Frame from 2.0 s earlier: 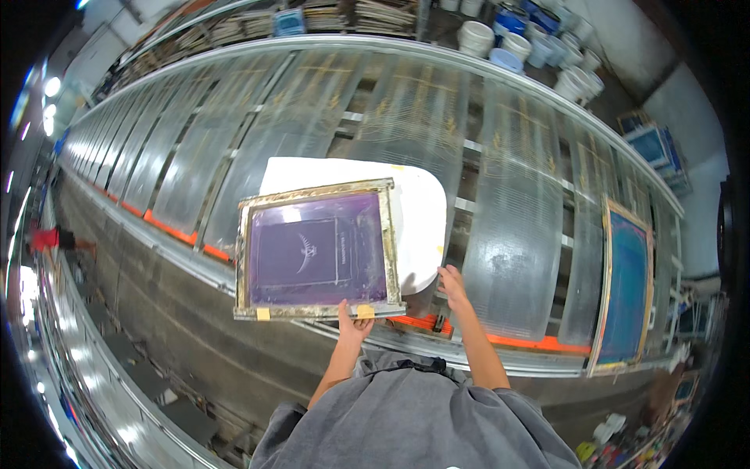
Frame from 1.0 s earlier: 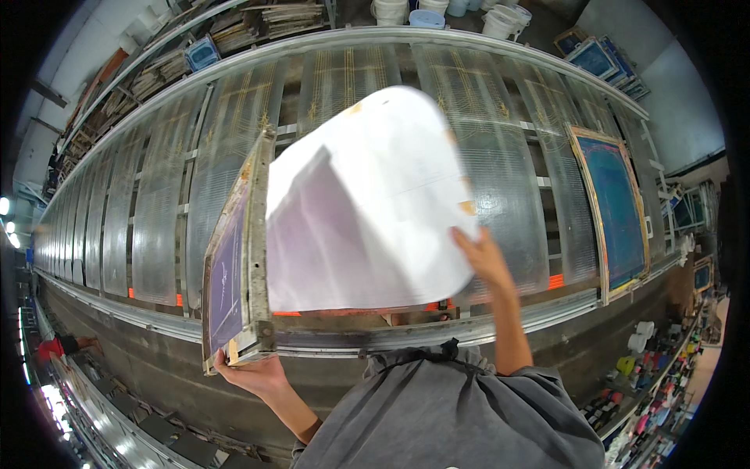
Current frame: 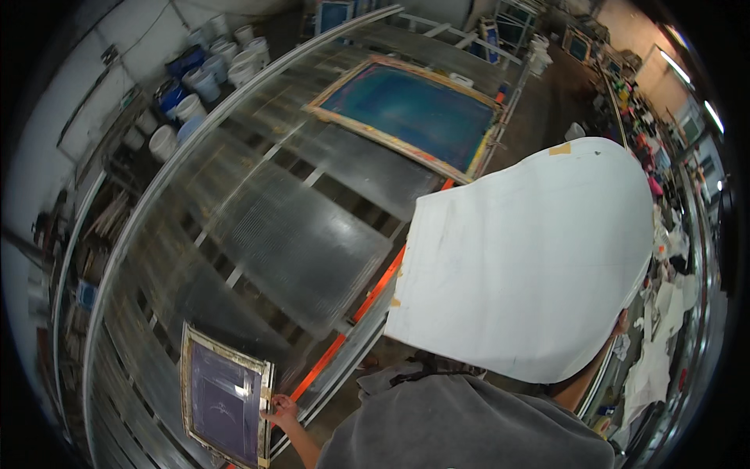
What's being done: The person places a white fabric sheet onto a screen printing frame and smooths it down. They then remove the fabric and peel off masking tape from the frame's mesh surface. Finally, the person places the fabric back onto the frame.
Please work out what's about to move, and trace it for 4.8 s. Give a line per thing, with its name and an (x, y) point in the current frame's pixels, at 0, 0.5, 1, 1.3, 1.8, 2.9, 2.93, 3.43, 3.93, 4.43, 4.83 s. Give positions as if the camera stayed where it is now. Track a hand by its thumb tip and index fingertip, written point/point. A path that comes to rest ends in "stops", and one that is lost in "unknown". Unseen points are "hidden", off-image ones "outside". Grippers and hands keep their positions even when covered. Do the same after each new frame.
white sheet with rounded corners: (527, 264) (609, 256) (607, 194) (571, 108) (426, 72) (411, 112) (411, 110) (414, 110) (412, 113) (415, 112) (421, 118)
left hand: (256, 409)/(268, 399) (402, 256)/(383, 245) (533, 191)/(527, 183) (508, 136)/(507, 141) (429, 113)/(423, 123) (435, 175)/(432, 183) (435, 175)/(432, 184) (433, 178)/(432, 187) (434, 195)/(424, 201) (433, 194)/(432, 201) (441, 186)/(439, 193)
right hand: (630, 303)/(624, 290) (664, 295)/(661, 291) (667, 191)/(666, 193) (620, 111)/(618, 111) (494, 62)/(482, 73) (471, 112)/(474, 113) (471, 110)/(474, 110) (479, 109)/(480, 110) (478, 107)/(478, 103) (479, 99)/(478, 98) (489, 119)/(490, 119)

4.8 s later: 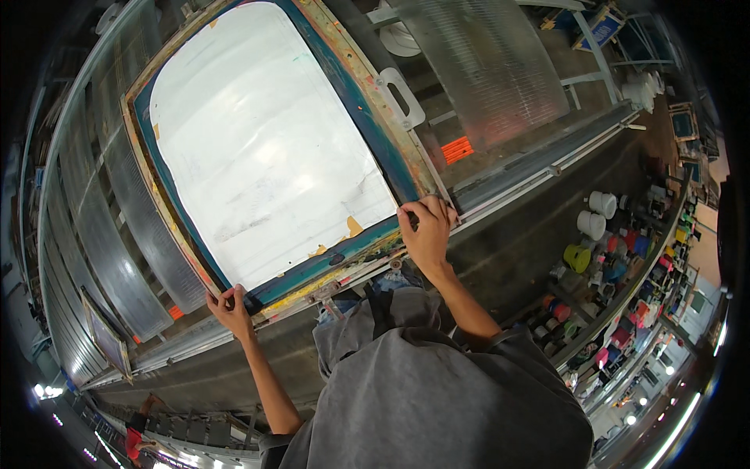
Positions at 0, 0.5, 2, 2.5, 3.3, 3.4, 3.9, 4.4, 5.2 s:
white sheet with rounded corners: (265, 147) (265, 149) (255, 166) stops
left hand: (237, 287)/(234, 290) (245, 289)/(241, 290) (241, 289)/(242, 284) (250, 298)/(247, 299) (257, 296)/(253, 294) (256, 297)/(252, 295) (253, 295)/(250, 295) (253, 296)/(250, 295) (250, 288)/(250, 296)
right hand: (402, 214)/(406, 214) (410, 205)/(414, 205) (425, 189)/(433, 189) (424, 190)/(431, 190) (425, 188)/(434, 188) (425, 188)/(435, 188) (420, 182)/(431, 183) stops

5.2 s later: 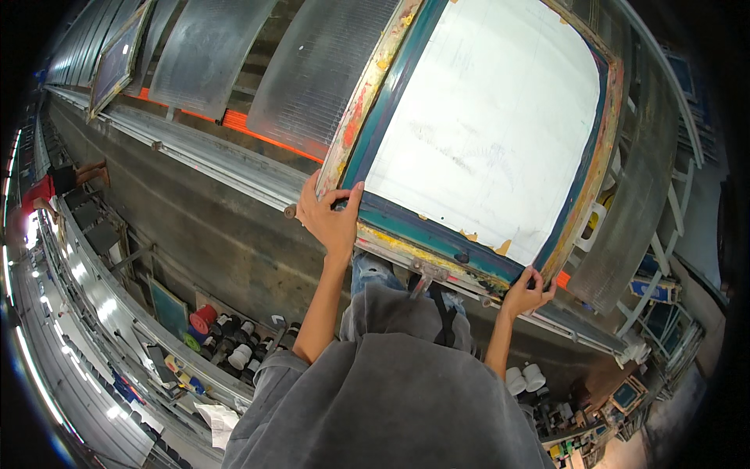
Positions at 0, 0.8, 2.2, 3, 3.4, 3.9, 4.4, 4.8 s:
white sheet with rounded corners: (487, 127) (490, 117) (497, 116) (504, 121) stops
left hand: (362, 189)/(349, 194) (365, 189)/(343, 210) (360, 189)/(338, 211) (341, 183)/(317, 207) (334, 182)/(311, 204) (337, 181)/(313, 203) stops

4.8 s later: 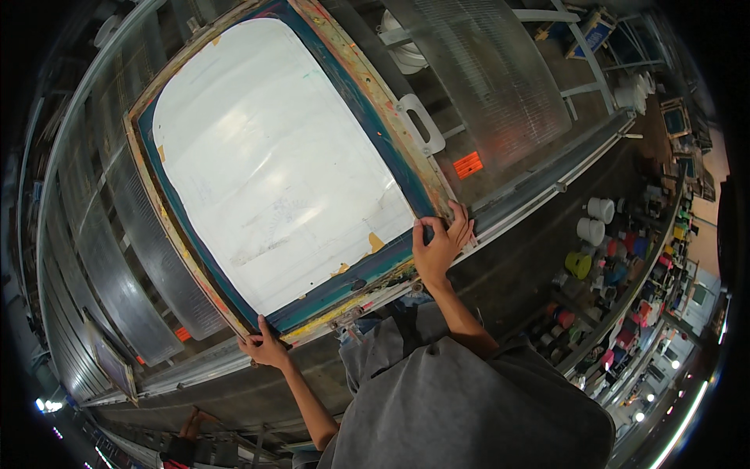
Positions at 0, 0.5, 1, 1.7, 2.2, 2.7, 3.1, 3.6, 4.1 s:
white sheet with rounded corners: (277, 164) (277, 164) (269, 170) (265, 179) (266, 180) stops
left hand: (259, 318)/(265, 343) (260, 318)/(266, 343) (266, 316)/(269, 337) (270, 311)/(273, 331) stops
right hand: (420, 221)/(425, 223) (422, 221)/(426, 224) (427, 216)/(431, 217) (438, 203)/(446, 204) stops

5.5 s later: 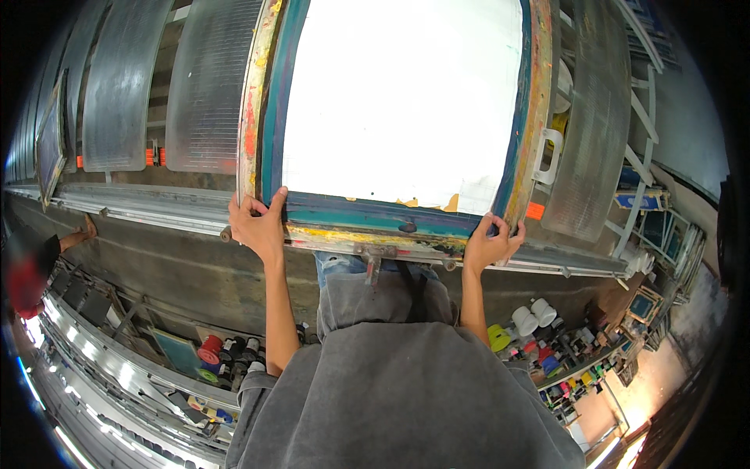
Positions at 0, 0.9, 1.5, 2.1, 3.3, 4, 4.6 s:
white sheet with rounded corners: (404, 91) (407, 88) (408, 90) (408, 91) (418, 78) (412, 78) (405, 72)
left hand: (284, 191)/(264, 218) (281, 192)/(262, 216) (280, 188)/(262, 216) (283, 190)/(264, 216) (271, 186)/(249, 217) (281, 190)/(261, 212) (286, 190)/(270, 213)

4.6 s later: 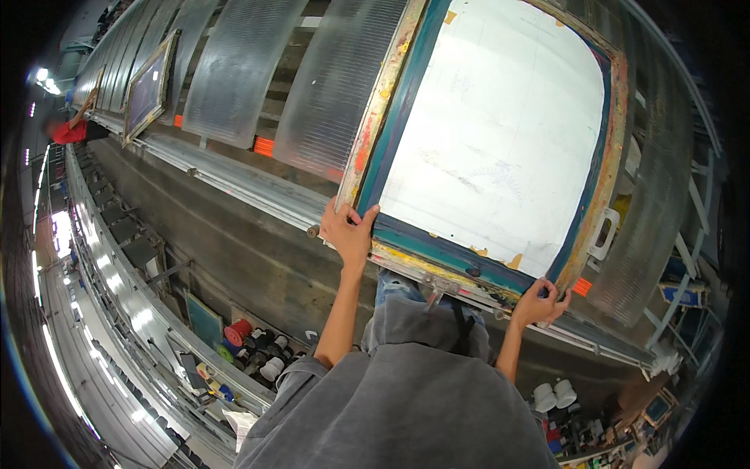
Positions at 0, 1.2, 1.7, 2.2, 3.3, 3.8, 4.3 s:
white sheet with rounded corners: (499, 134) (497, 137) (497, 138) (502, 141) (504, 145) (497, 149) (492, 162)
left hand: (376, 210)/(356, 226) (375, 210)/(354, 225) (375, 210)/(354, 224) (370, 210)/(350, 223) (363, 205)/(339, 221) (369, 207)/(346, 224) (371, 205)/(347, 224)

